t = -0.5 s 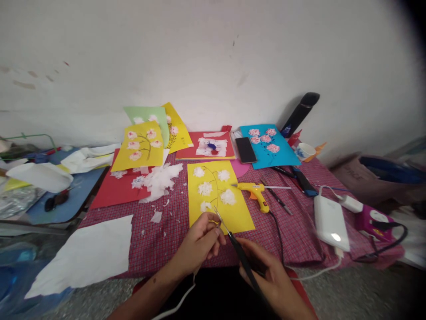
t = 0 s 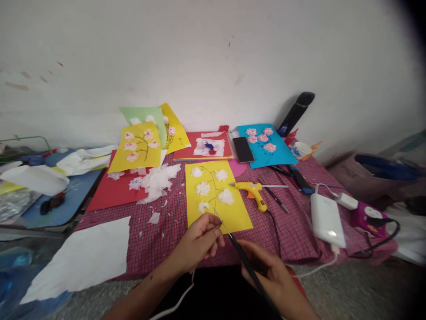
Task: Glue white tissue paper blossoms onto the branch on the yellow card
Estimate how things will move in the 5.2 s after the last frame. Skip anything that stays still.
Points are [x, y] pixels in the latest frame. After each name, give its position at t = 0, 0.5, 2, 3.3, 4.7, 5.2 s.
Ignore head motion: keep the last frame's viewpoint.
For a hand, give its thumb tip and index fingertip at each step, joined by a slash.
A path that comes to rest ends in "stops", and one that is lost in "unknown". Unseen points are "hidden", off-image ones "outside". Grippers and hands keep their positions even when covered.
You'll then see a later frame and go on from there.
black-handled scissors: [246, 261] [254, 259] [274, 268] [274, 272] [304, 229] [297, 217]
thin wooden stick: [203, 252] [207, 249] [222, 244] [223, 245] [220, 252] [196, 258]
left hand: [219, 231]/[220, 227] [225, 233]/[228, 228] [249, 239]/[254, 235] [253, 242]/[255, 238] [244, 241]/[250, 234] [209, 233]/[209, 228]
right hand: [242, 267]/[234, 242] [252, 270]/[240, 246] [273, 281]/[264, 257] [269, 282]/[260, 266] [299, 239]/[304, 230] [295, 225]/[303, 226]

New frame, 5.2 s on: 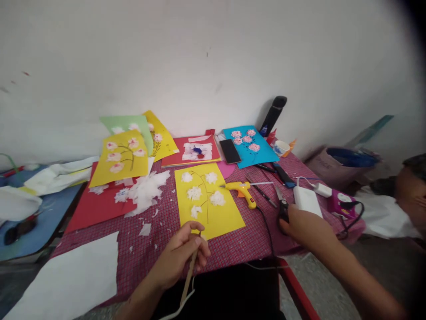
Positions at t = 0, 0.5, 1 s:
black-handled scissors: [284, 211] [277, 216] [277, 216]
thin wooden stick: [192, 265] [207, 239] [231, 236]
left hand: [203, 238]/[203, 232] [181, 226]/[177, 225] [193, 242]/[196, 234]
right hand: [282, 218]/[289, 218] [234, 257]/[229, 231] [235, 236]/[232, 233]

